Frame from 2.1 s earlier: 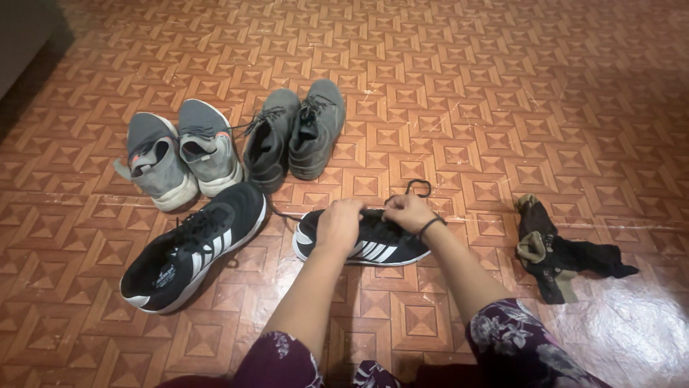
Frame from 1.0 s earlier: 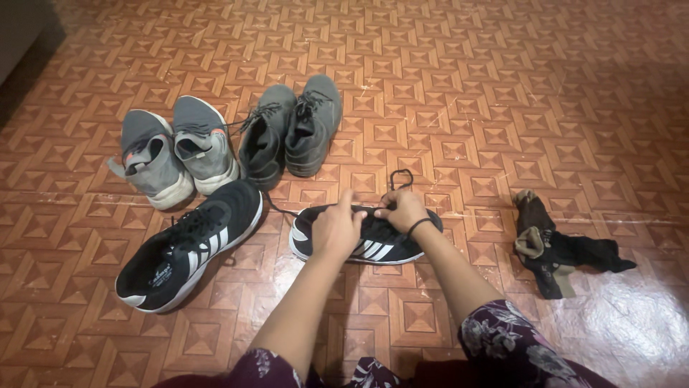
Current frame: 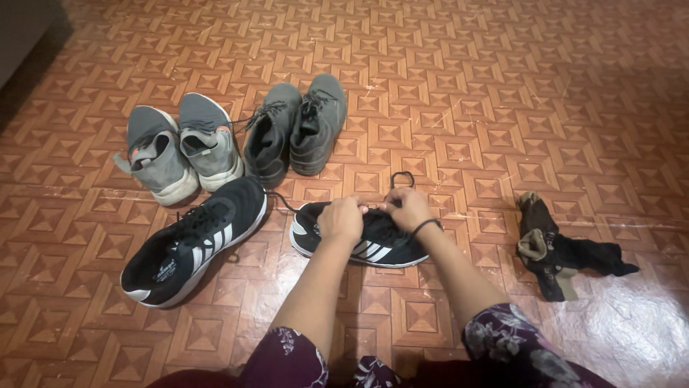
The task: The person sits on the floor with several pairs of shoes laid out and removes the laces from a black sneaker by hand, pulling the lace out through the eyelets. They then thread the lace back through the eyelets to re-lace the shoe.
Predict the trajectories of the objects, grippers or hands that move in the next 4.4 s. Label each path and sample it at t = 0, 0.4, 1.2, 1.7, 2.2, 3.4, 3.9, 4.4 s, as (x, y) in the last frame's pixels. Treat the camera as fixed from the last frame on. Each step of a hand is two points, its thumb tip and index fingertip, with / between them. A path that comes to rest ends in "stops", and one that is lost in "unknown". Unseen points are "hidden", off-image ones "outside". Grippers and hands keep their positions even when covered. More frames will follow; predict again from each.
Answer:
black shoelace: (383, 206) (387, 202) (389, 200) (396, 197) (408, 201) (399, 203) (389, 200) (388, 193)
left hand: (364, 206)/(363, 207) (362, 208)/(362, 209) (364, 209)/(364, 209) (362, 209)/(362, 211) (361, 209)/(361, 209) (364, 216)/(354, 204) (363, 182)/(367, 190) (378, 204)/(370, 196)
right hand: (383, 208)/(388, 207) (396, 193)/(393, 198) (402, 206)/(408, 190) (429, 183)/(435, 181) (506, 176)/(502, 180) (444, 155)/(445, 155) (408, 143)/(409, 140) (388, 220)/(378, 211)

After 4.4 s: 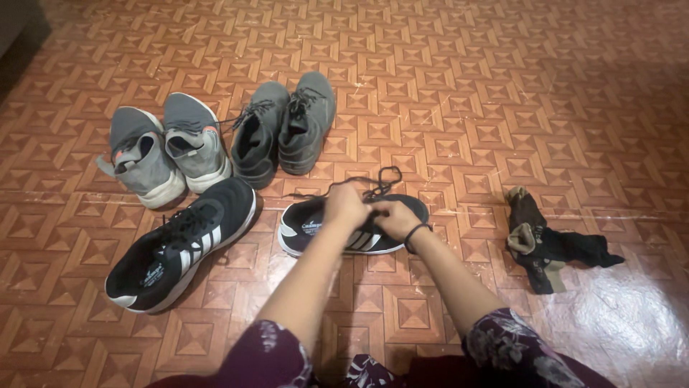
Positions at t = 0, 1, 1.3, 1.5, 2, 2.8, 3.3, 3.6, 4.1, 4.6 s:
black shoelace: (377, 192) (427, 207) (426, 196) (426, 206) (392, 203) (382, 206) (387, 205) (392, 202) (394, 206) (386, 208)
left hand: (367, 203)/(359, 196) (340, 192)/(332, 189) (355, 220)/(349, 210) (358, 230)/(354, 217) (360, 233)/(352, 224) (360, 230)/(354, 222) (358, 228)/(352, 221) (356, 226)/(352, 218) (357, 227)/(354, 220) (360, 229)/(356, 223)
right hand: (377, 219)/(367, 210) (543, 158)/(529, 158) (529, 162)/(519, 164) (488, 197)/(494, 192) (373, 236)/(369, 229) (366, 234)/(369, 227) (365, 233)/(374, 229) (379, 237)/(378, 236) (408, 227)/(399, 225) (377, 243)/(367, 231)

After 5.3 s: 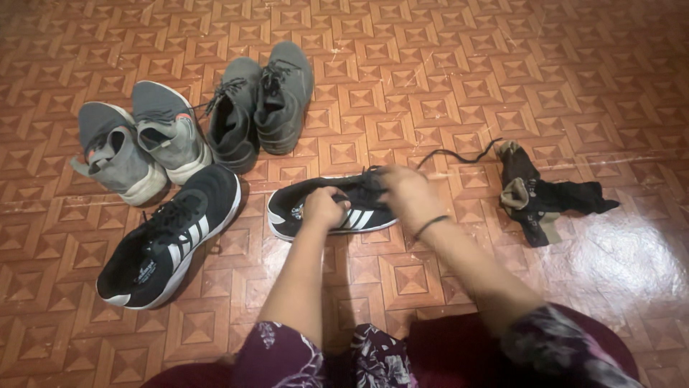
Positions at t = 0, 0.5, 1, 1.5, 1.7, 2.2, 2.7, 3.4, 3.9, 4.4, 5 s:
black shoelace: (371, 179) (372, 179) (380, 171) (383, 176) (382, 178) (387, 167) (412, 163) (421, 154) (406, 161) (371, 176) (366, 175)
left hand: (349, 205)/(345, 199) (352, 209)/(346, 200) (356, 202)/(353, 195) (364, 204)/(362, 198) (362, 204)/(360, 197) (365, 204)/(360, 196) (360, 203)/(356, 197) (420, 209)/(407, 168) (411, 178)/(416, 157) (282, 104)/(226, 79) (355, 203)/(361, 192)
right hand: (385, 200)/(383, 182) (360, 215)/(366, 206) (398, 198)/(402, 187) (370, 208)/(375, 202) (376, 200)/(380, 199) (373, 208)/(372, 193) (415, 174)/(422, 170) (470, 133)/(457, 131) (417, 145)/(406, 134) (397, 181)/(389, 171) (374, 194)/(365, 178)

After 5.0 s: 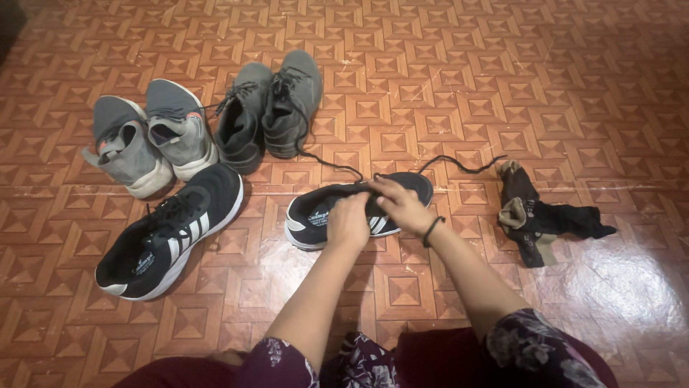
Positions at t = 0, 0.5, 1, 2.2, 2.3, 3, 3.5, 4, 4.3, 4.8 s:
black shoelace: (372, 181) (381, 173) (336, 176) (349, 177) (350, 179) (355, 180) (359, 182) (364, 179) stops
left hand: (360, 208)/(366, 197) (378, 216)/(373, 194) (269, 130)/(275, 133) (373, 221)/(363, 212) (373, 218)/(365, 211) (374, 221)/(363, 209) (372, 220)/(363, 207) (369, 217)/(357, 206) stops
right hand: (379, 201)/(371, 185) (394, 162)/(378, 146) (391, 207)/(383, 199) (392, 207)/(401, 202) (383, 219)/(396, 218) (393, 201)/(393, 208) (379, 211)/(381, 205) (411, 180)/(401, 188) (381, 203)/(384, 203) (372, 216)/(372, 203)

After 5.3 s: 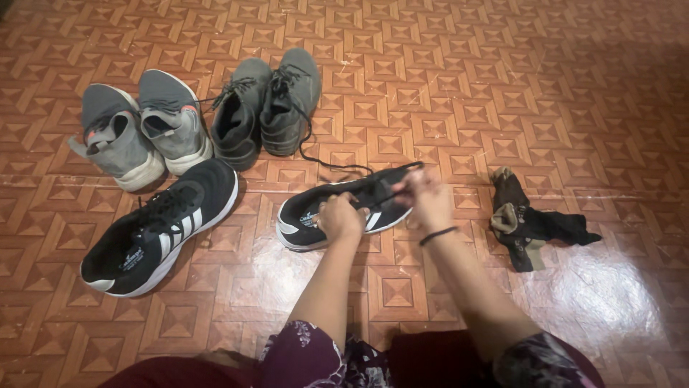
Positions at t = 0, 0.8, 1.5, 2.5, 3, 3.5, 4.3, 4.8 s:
black shoelace: (375, 179) (377, 178) (381, 177) (398, 224) (393, 207) (397, 197) (374, 190) (387, 197)
left hand: (368, 213)/(355, 205) (368, 208)/(356, 199) (369, 208)/(358, 200) (367, 200)/(360, 190) (363, 196)/(360, 184) (362, 198)/(361, 187) (363, 196)/(366, 192) (363, 202)/(361, 200)
right hand: (415, 173)/(410, 177) (369, 205)/(368, 201) (387, 203)/(390, 195) (438, 192)/(440, 180) (395, 203)/(396, 198) (415, 162)/(414, 153) (379, 185)/(380, 180) (391, 183)/(392, 185)

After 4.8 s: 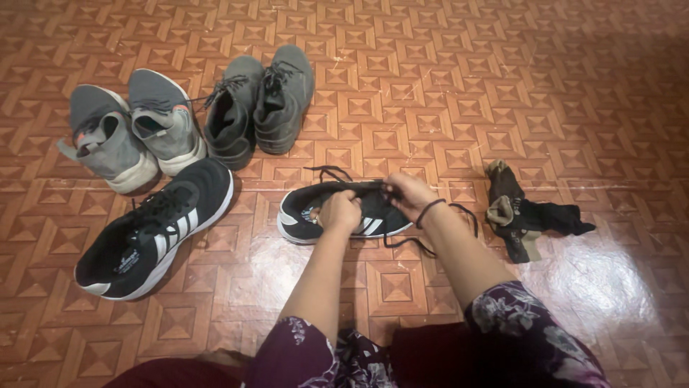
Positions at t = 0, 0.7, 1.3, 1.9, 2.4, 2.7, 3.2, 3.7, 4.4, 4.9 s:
black shoelace: (382, 194) (376, 190) (377, 183) (390, 196) (397, 186) (395, 185) (399, 185) (404, 205) (460, 191) (443, 221)
left hand: (358, 199)/(357, 197) (354, 194)/(350, 191) (322, 194)/(329, 183) (356, 193)/(338, 175) (364, 220)/(357, 195) (363, 222)/(353, 201) (360, 216)/(353, 198) (350, 207)/(347, 201) (357, 220)/(346, 199) (356, 208)/(349, 198)
right hand: (386, 180)/(387, 182) (374, 182)/(378, 178) (390, 163)/(387, 165) (393, 186)/(396, 191) (413, 179)/(413, 189) (412, 178)/(410, 184) (412, 190)/(421, 170) (405, 184)/(400, 184) (632, 143)/(617, 153) (394, 208)/(389, 182)

